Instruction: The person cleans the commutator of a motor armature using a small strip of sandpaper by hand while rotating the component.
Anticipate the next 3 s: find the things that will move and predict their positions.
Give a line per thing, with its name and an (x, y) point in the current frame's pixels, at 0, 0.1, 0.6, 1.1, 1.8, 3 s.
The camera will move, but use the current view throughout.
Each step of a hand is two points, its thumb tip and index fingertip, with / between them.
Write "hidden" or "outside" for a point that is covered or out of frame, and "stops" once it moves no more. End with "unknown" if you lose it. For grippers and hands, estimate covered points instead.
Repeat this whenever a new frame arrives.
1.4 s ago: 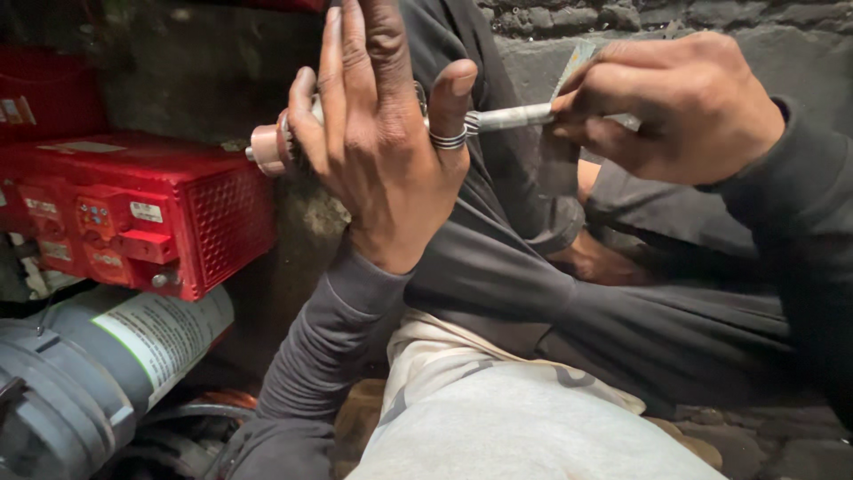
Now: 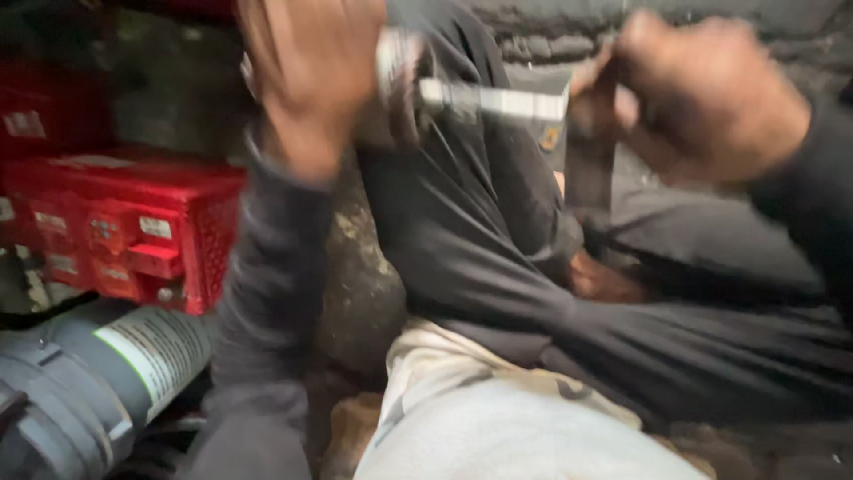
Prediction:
metal motor armature with shaft: (395, 87) (398, 119) (397, 134) (417, 130) (429, 143) hidden
dark sandpaper strip: (590, 140) (575, 168) (536, 168) (525, 184) (534, 215) (579, 119)
left hand: outside (348, 28)/outside (403, 73)/(352, 8) (384, 58)/outside (427, 112)/(377, 17) unknown
right hand: (596, 114)/(593, 98) (587, 153)/(582, 138) (548, 150)/(545, 137) (534, 170)/(532, 141) (539, 191)/(535, 153) (592, 124)/(584, 80)

